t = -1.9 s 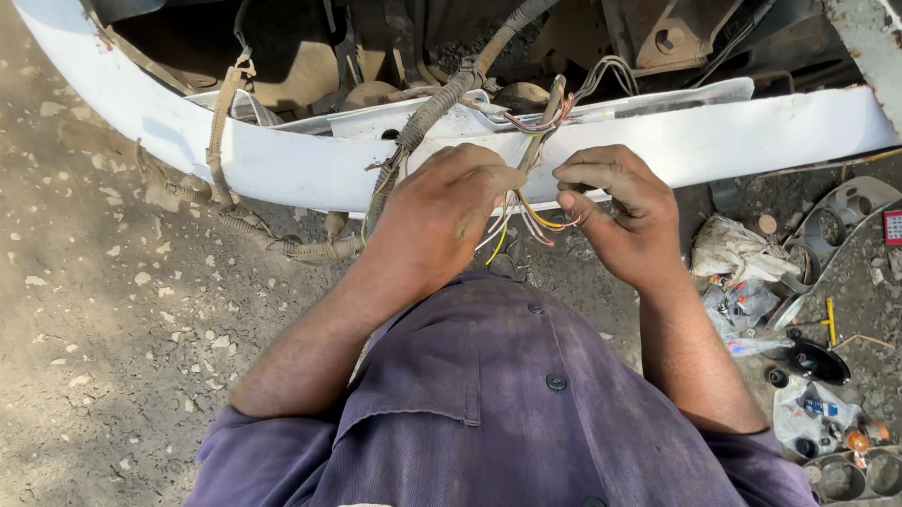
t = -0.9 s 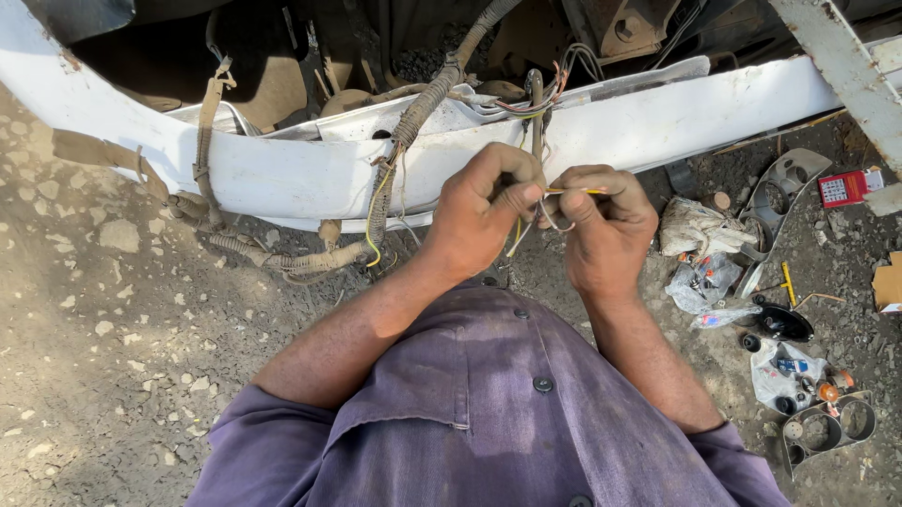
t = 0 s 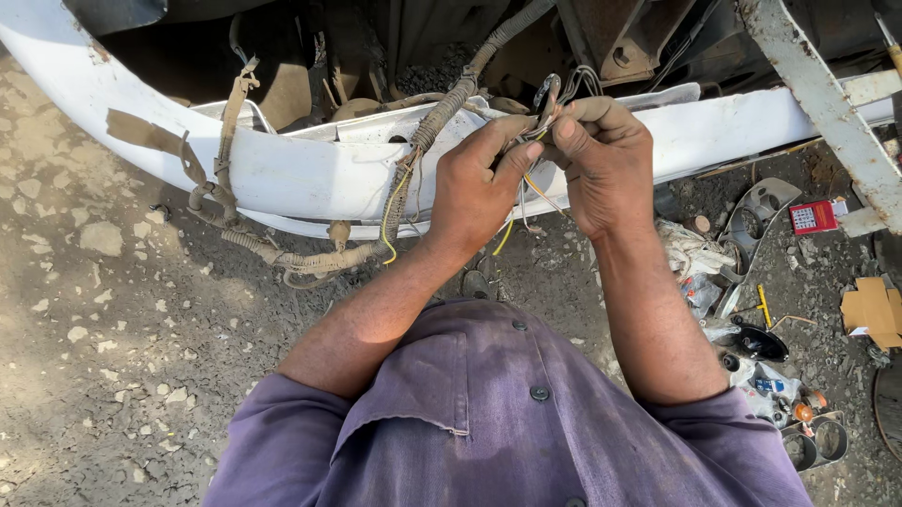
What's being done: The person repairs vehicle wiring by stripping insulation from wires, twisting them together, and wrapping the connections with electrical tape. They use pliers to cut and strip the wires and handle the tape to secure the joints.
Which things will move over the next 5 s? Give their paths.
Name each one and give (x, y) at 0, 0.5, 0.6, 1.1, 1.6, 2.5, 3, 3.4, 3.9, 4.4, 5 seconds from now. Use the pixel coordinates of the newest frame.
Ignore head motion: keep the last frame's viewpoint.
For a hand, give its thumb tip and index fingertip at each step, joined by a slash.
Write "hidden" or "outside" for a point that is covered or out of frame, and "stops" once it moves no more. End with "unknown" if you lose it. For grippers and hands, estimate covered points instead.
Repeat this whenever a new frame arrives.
tan-sleeved wire bundle: (543, 120) (518, 133) (523, 136) (533, 148) (535, 140) (529, 135) (524, 138) stops
left hand: (539, 149)/(534, 122) (470, 119)/(483, 129) (482, 140)/(478, 121) (522, 200)/(530, 188) (528, 191)/(535, 174) (507, 189)/(515, 180) (497, 182)/(504, 176) (499, 186)/(505, 183) (497, 185)/(502, 180) stops
right hand: (566, 119)/(569, 110) (561, 155)/(565, 135) (558, 175)/(558, 158) (547, 195)/(542, 187) (540, 195)/(538, 188) (523, 184)/(531, 185) (509, 207)/(521, 188) (524, 188)/(512, 203) (517, 193)/(511, 207) (514, 191)/(511, 201) (515, 199)/(505, 206)

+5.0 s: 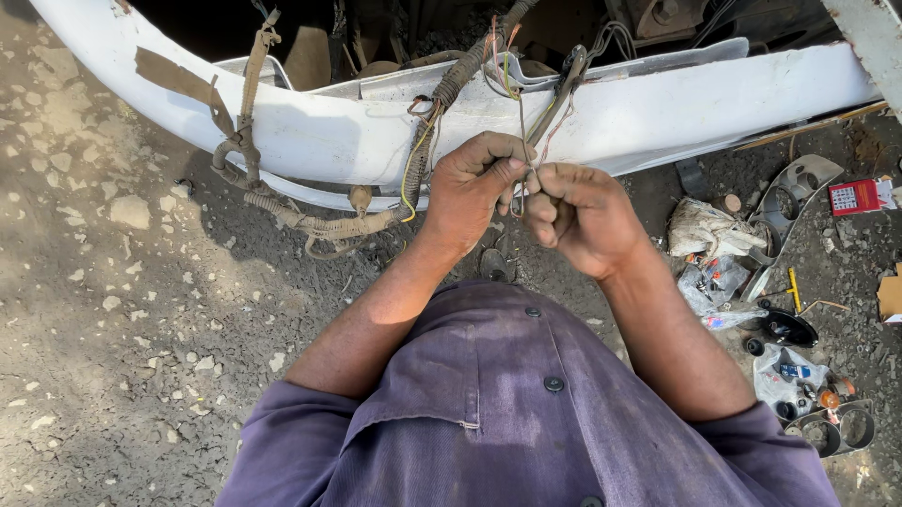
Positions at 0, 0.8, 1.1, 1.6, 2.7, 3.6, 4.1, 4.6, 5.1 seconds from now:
left hand: (519, 161)/(527, 154) (526, 157)/(534, 144) (480, 184)/(471, 158) (486, 146)/(488, 133) (499, 151)/(505, 136) (521, 141)/(516, 139) (516, 147)/(513, 146) stops
right hand: (541, 179)/(531, 186) (540, 168)/(544, 163) (535, 167)/(540, 163) (528, 157)/(515, 155) (508, 158)/(499, 160) (532, 152)/(520, 165) (526, 175)/(529, 169) (522, 176)/(519, 178) (520, 171)/(507, 182)

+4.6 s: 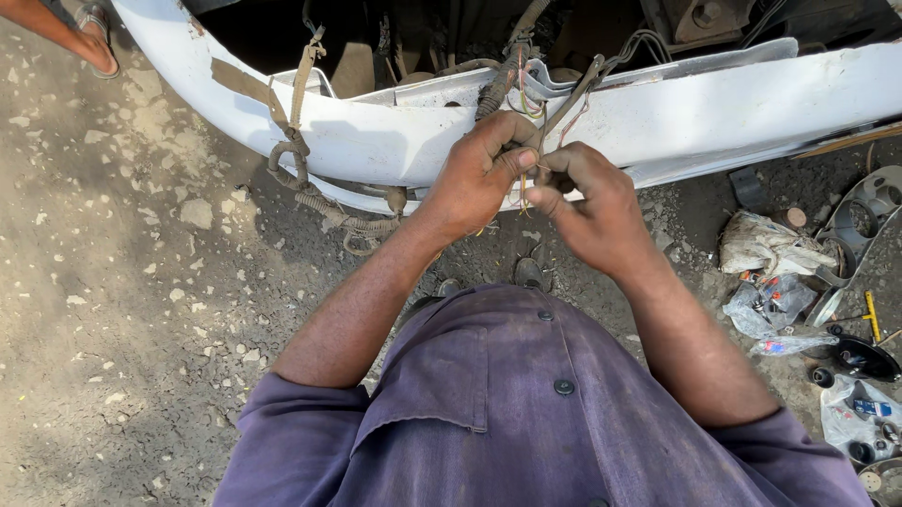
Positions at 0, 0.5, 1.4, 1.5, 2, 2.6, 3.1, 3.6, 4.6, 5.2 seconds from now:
red-handled pliers: hidden hidden hidden hidden outside (748, 233) (560, 198) (566, 206) (567, 185) (564, 245)
tan-sleeved wire bundle: (561, 113) (558, 110) (565, 113) (560, 118) (521, 112) (519, 124) (517, 116) stops
left hand: (531, 155)/(529, 150) (533, 156)/(529, 156) (528, 165)/(525, 157) (522, 164)/(519, 159) (468, 161)/(480, 155) (474, 162)/(477, 164) (484, 154)/(481, 158) (493, 156)/(487, 153) (483, 143)/(481, 151) (480, 143)/(485, 150)
right hand: (540, 178)/(538, 180) (537, 172)/(526, 184) (534, 170)/(529, 183) (529, 169)/(517, 188) outside (720, 262)/(721, 244) (581, 240)/(587, 201) (573, 247)/(596, 215) (585, 222)/(603, 189) (582, 274)/(562, 291)

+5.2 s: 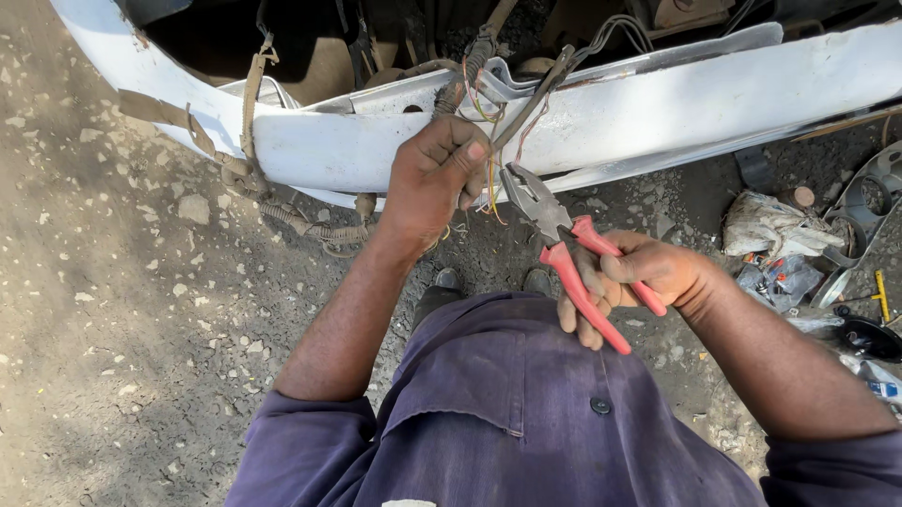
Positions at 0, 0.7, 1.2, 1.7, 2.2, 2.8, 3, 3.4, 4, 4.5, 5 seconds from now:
red-handled pliers: (571, 246) outside hidden hidden hidden hidden hidden outside stops
tan-sleeved wire bundle: (524, 113) (443, 115) (444, 115) (416, 121) (420, 125) (412, 99) stops
dark wires with pink, white and yellow ends: (609, 30) (609, 30) (609, 30) (609, 30) (502, 72) (556, 21) (604, 50) (588, 125) (649, 126) (614, 145) (635, 164)
left hand: (480, 141)/(485, 147) (370, 168)/(372, 158) (372, 160)/(368, 152) (356, 140)/(353, 134) (333, 164)/(325, 155) (522, 93)/(496, 42) (472, 116)/(474, 94) (574, 168)/(579, 115) (631, 122)/(638, 105) (611, 102)/(622, 85) (638, 181)/(648, 149)
right hand: (590, 277)/(569, 293) outside (757, 117)/(799, 95) (463, 141)/(430, 95) (483, 96)/(491, 69) (592, 19)/(583, 2) (714, 14)/(700, 8) (718, 143)/(685, 130) (786, 157)/(752, 149) (756, 183)/(707, 201) (742, 193)/(713, 176)

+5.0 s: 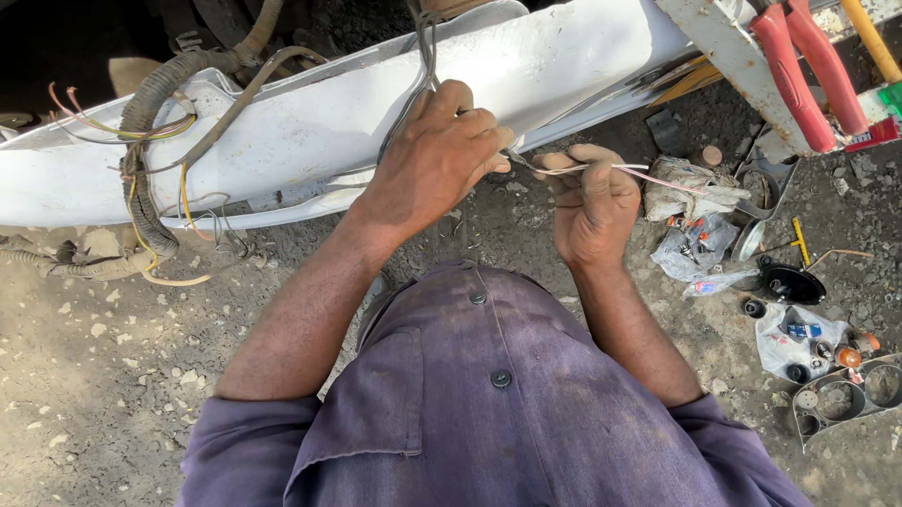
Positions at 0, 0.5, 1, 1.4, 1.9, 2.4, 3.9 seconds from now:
red-handled pliers: (792, 45) (792, 45) (792, 45) (792, 45) (724, 28) (765, 65) (465, 145)
dark wires with pink, white and yellow ends: (510, 155) (500, 130) (433, 163) (447, 161) (448, 148) (459, 87) (426, 92)
left hand: (503, 173)/(505, 140) (482, 125)/(495, 107) (421, 136)/(424, 128) (435, 154)/(417, 137) (419, 150)/(429, 136) (444, 103)/(442, 94) (468, 113)/(438, 125)
right hand: (602, 168)/(577, 156) (616, 165)/(596, 159) (513, 250)/(502, 235) (467, 210)/(451, 191) (686, 104)/(741, 54) (701, 148)/(735, 125) (482, 214)/(451, 174)

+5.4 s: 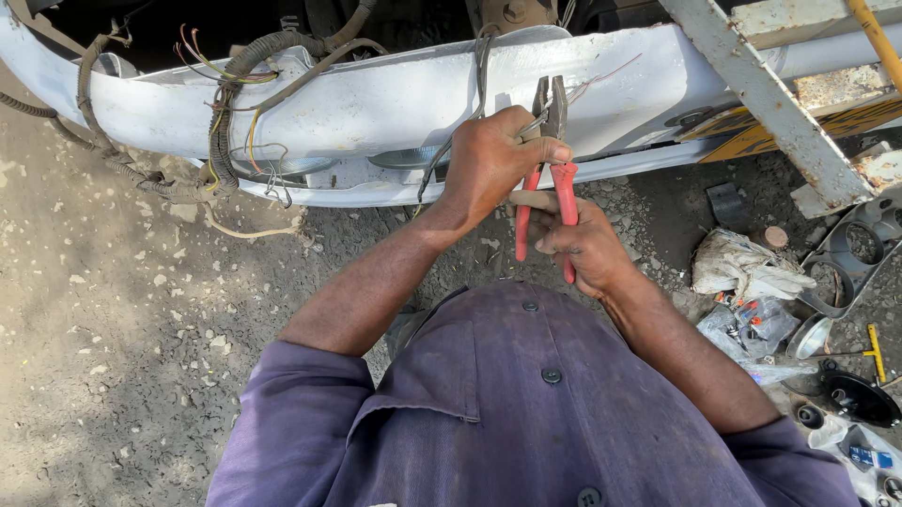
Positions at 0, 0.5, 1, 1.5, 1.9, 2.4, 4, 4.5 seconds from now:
red-handled pliers: (552, 172) (554, 180) (541, 180) (565, 182) (577, 174) (556, 155) (583, 238) (788, 144)
dark wires with pink, white and yellow ends: (530, 125) (519, 141) (518, 135) (531, 130) (531, 137) (537, 116) (387, 120) (438, 133)
left hand: (565, 155)/(528, 158) (563, 183)/(526, 161) (552, 165)/(522, 166) (533, 151)/(523, 139) (559, 171)/(541, 152) (574, 138)/(542, 138) (340, 126)/(354, 113) (423, 184)/(422, 152)
right hand: (547, 248)/(517, 203) (558, 239)/(547, 215) (533, 260)/(504, 204) (545, 258)/(534, 190) (584, 220)/(574, 181) (548, 238)/(522, 184) (607, 284)/(598, 254) (774, 202)/(804, 183)

